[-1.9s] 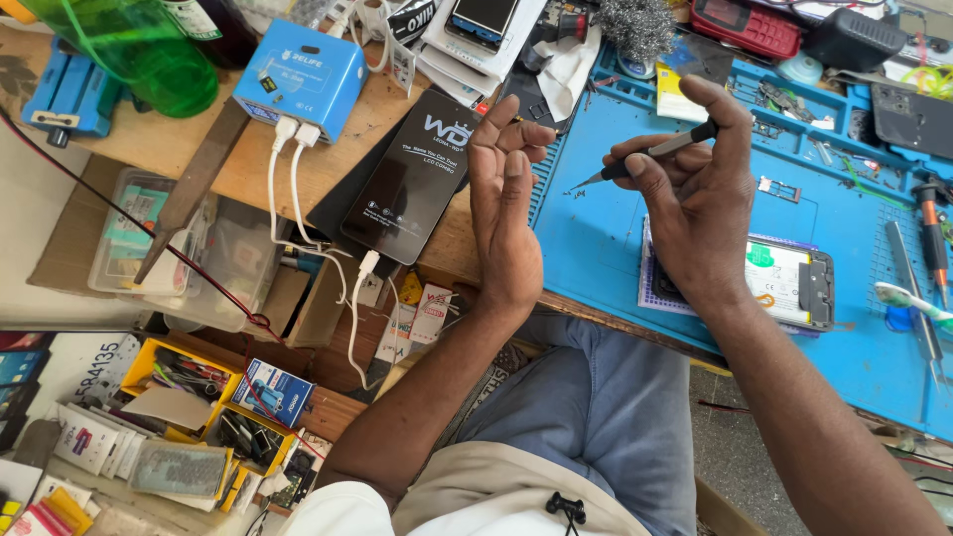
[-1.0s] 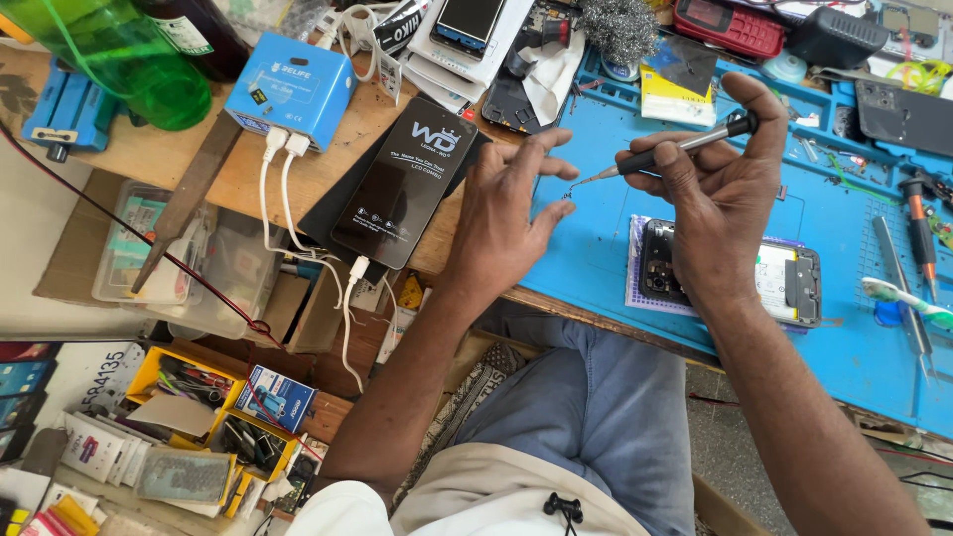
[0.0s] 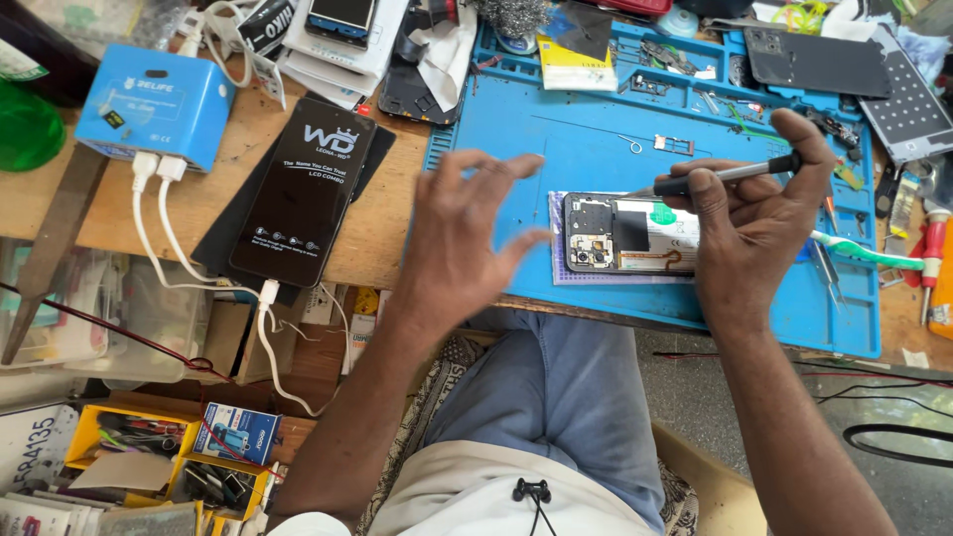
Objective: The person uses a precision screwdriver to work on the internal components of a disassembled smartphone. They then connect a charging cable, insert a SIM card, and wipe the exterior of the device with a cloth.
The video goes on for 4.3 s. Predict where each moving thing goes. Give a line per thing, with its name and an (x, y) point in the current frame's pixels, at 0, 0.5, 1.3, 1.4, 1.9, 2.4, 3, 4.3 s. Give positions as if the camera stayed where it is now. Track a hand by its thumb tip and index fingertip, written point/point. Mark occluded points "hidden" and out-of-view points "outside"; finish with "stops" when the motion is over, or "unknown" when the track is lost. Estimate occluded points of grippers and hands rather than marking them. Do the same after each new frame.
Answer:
black and silver precision screwdriver: (715, 177) (704, 180) (697, 185) (698, 186) (695, 185) (656, 164) (644, 162) (635, 160)
left hand: (553, 243)/(537, 158) (590, 296)/(569, 175) (589, 294)/(564, 171) stops
right hand: (699, 166)/(773, 127) (689, 177)/(754, 138) (679, 185)/(746, 146) (678, 186)/(745, 147) (675, 185)/(743, 149) (613, 168)/(665, 101) (614, 180)/(645, 102) (605, 171)/(634, 95)

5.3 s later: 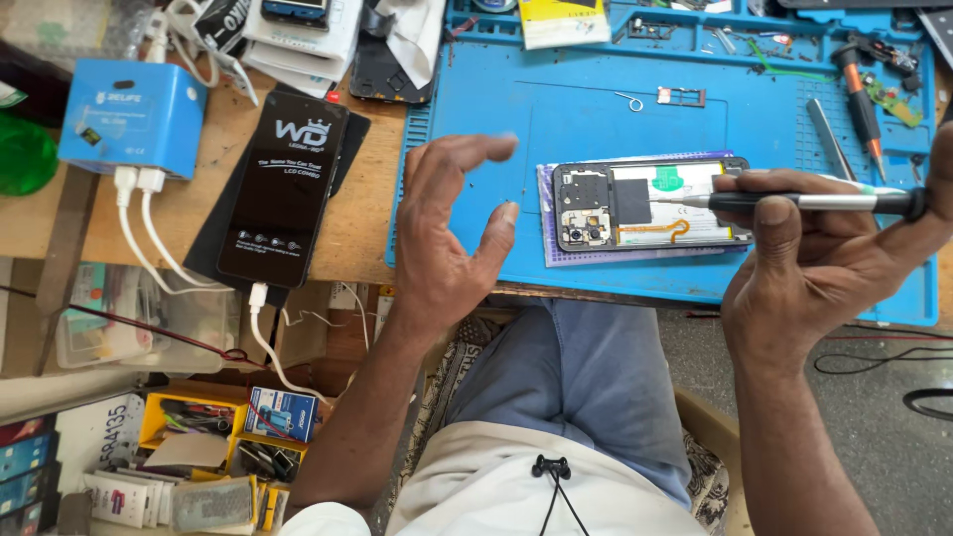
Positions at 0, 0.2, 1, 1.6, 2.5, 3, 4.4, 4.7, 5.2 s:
black and silver precision screwdriver: (792, 201) (818, 205) (799, 198) (561, 161) (859, 205) (843, 204) (829, 209) (839, 213) (831, 212)
opened smartphone with exposed battery: (651, 205) (651, 205) (651, 205) (651, 205) (659, 184) (639, 186) stops
thin purple patterned pad: (640, 213) (640, 213) (640, 213) (640, 213) (653, 187) (628, 189) stops
left hand: (519, 217)/(508, 146) (534, 254)/(518, 161) (556, 277)/(510, 113) (408, 192)/(376, 150) (614, 278)/(628, 175) (656, 281)/(697, 205) (634, 229)/(717, 217) (644, 246)/(709, 205) (649, 249)/(691, 189)
right hand: (770, 234)/(921, 182) (807, 217)/(900, 177) (810, 198)/(804, 194) (548, 162)/(591, 95) (855, 193)/(947, 165) (832, 190)/(916, 166) (819, 196)/(903, 177) (825, 200)/(922, 180) (811, 200)/(907, 179)

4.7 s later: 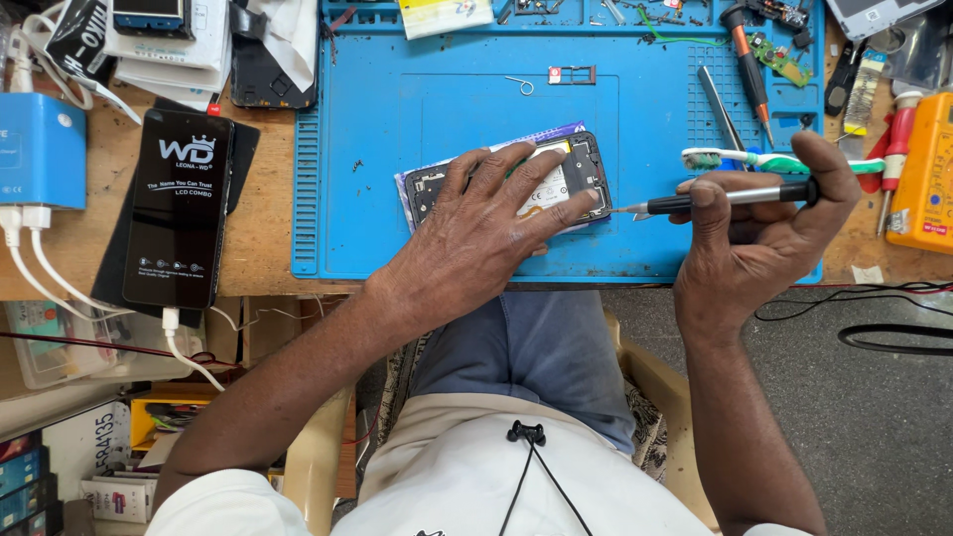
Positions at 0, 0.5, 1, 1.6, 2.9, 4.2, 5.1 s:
black and silver precision screwdriver: (715, 199) (707, 199) (674, 199) (692, 197) (629, 197) (654, 176) (438, 117)
opened smartphone with exposed battery: (511, 191) (512, 188) (507, 187) (505, 185) (509, 200) (507, 189) (472, 216)
thin purple patterned pad: (500, 192) (500, 190) (495, 189) (493, 188) (498, 201) (497, 192) (464, 232)
left hand: (536, 244)/(589, 201) (541, 246)/(572, 185) (530, 240)/(586, 200) (527, 240)/(582, 197) (533, 243)/(580, 201) (540, 236)/(589, 188) (533, 415)/(531, 373)
right hand: (700, 188)/(789, 162) (686, 188)/(774, 163) (635, 190)/(720, 147) (670, 189)/(757, 162) (603, 227)/(620, 156) (605, 190)/(656, 109) (430, 122)/(447, 32)

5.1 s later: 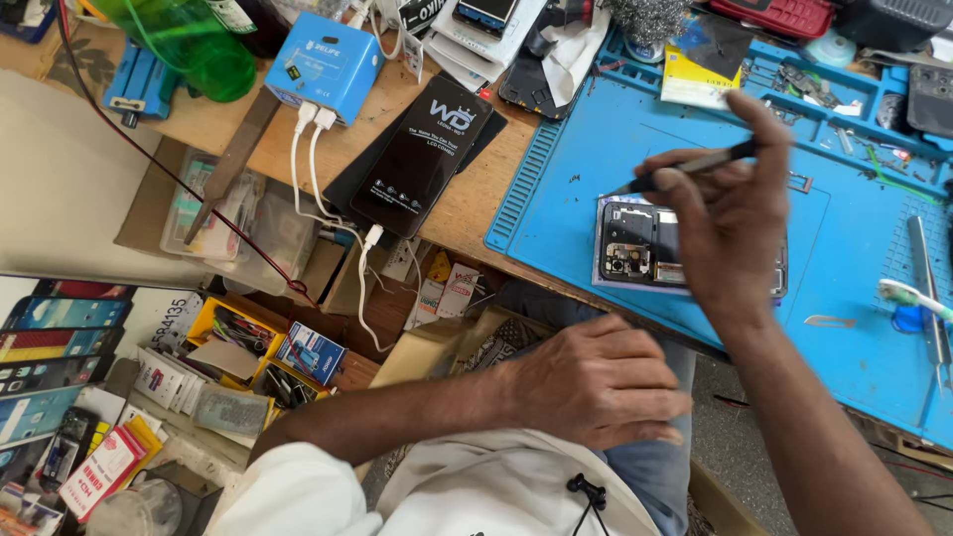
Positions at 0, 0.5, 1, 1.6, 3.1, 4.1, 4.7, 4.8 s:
black and silver precision screwdriver: (685, 168) (667, 177) (897, 282) (906, 309) (900, 313) (858, 285) (892, 280) (912, 274)
opened smartphone with exposed battery: (685, 249) (685, 249) (692, 242) (720, 250) (701, 247) (701, 245) (703, 245) (712, 238)
thin purple patterned pad: (673, 259) (673, 259) (686, 247) (709, 253) (686, 248) (685, 245) (686, 245) (692, 238)
left hand: (671, 442)/(677, 404) (650, 406)/(653, 369) (653, 306)/(678, 210) (695, 320)/(732, 251) (706, 306)/(747, 238) (708, 297)/(767, 260) stops
right hand: (670, 171)/(735, 111) (650, 179)/(707, 121) (890, 263)/outside (897, 288)/outside (870, 293)/outside (820, 288)/(898, 234) (842, 278)/(923, 204) (837, 271)/(937, 212)

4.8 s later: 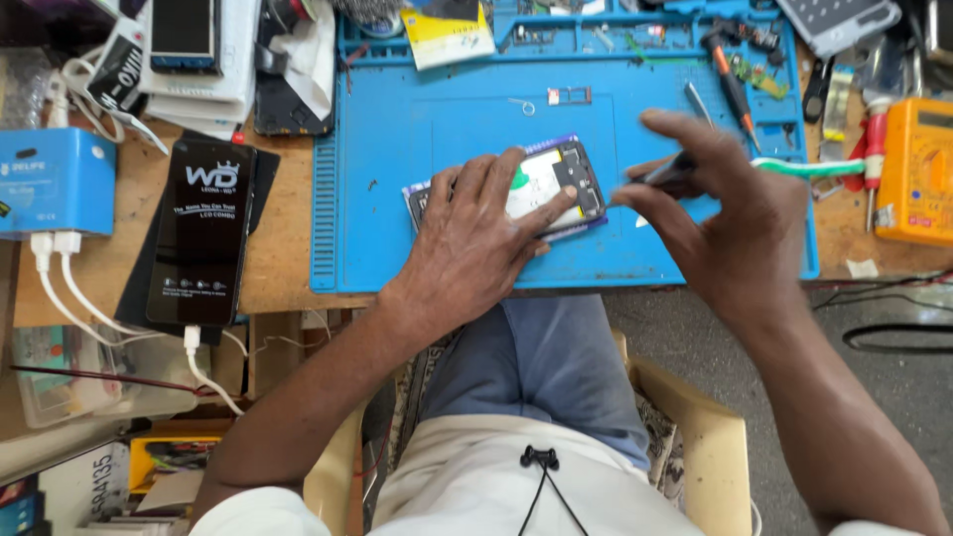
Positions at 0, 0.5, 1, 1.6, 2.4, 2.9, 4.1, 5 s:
black and silver precision screwdriver: (658, 176) (659, 168) (560, 130) (444, 119) (449, 127) (695, 136) (686, 144) (623, 157)
opened smartphone with exposed battery: (514, 197) (514, 191) (508, 216) stops
thin purple patterned pad: (506, 199) (508, 193) (510, 221) stops
left hand: (541, 253)/(572, 197) (540, 251)/(570, 196) (462, 258)/(472, 229) (361, 231)/(359, 205) (351, 223)/(347, 189) (501, 280)/(474, 184) (501, 281)/(468, 181) (496, 276)/(465, 183)
right hand: (608, 195)/(646, 112) (620, 191)/(655, 125) (546, 148)/(591, 66) (426, 120)/(445, 51) (439, 127)/(459, 56) (671, 120)/(752, 81) (657, 138)/(735, 90) (611, 170)/(626, 106)

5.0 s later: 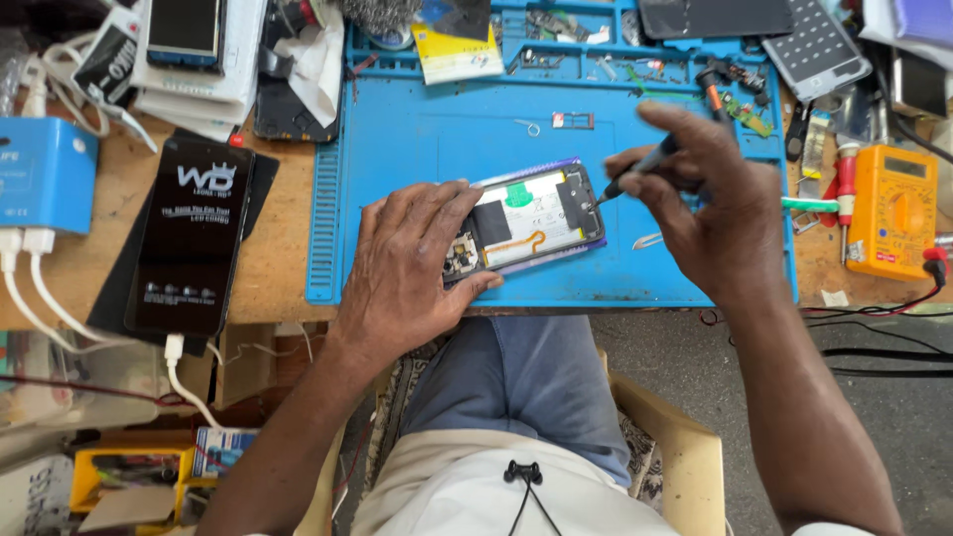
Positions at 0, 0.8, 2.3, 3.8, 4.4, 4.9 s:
black and silver precision screwdriver: (637, 170) (648, 159) (723, 115) (684, 107) (694, 190) (688, 189)
left hand: (498, 283)/(472, 186) (499, 284)/(471, 185) (496, 284)/(461, 183) (436, 269)/(410, 187) (512, 282)/(483, 171) (511, 281)/(482, 171)
right hand: (622, 181)/(646, 120) (618, 183)/(669, 116) (622, 153)/(689, 81) (673, 134)/(791, 54) (675, 190)/(752, 159) (670, 191)/(742, 161)

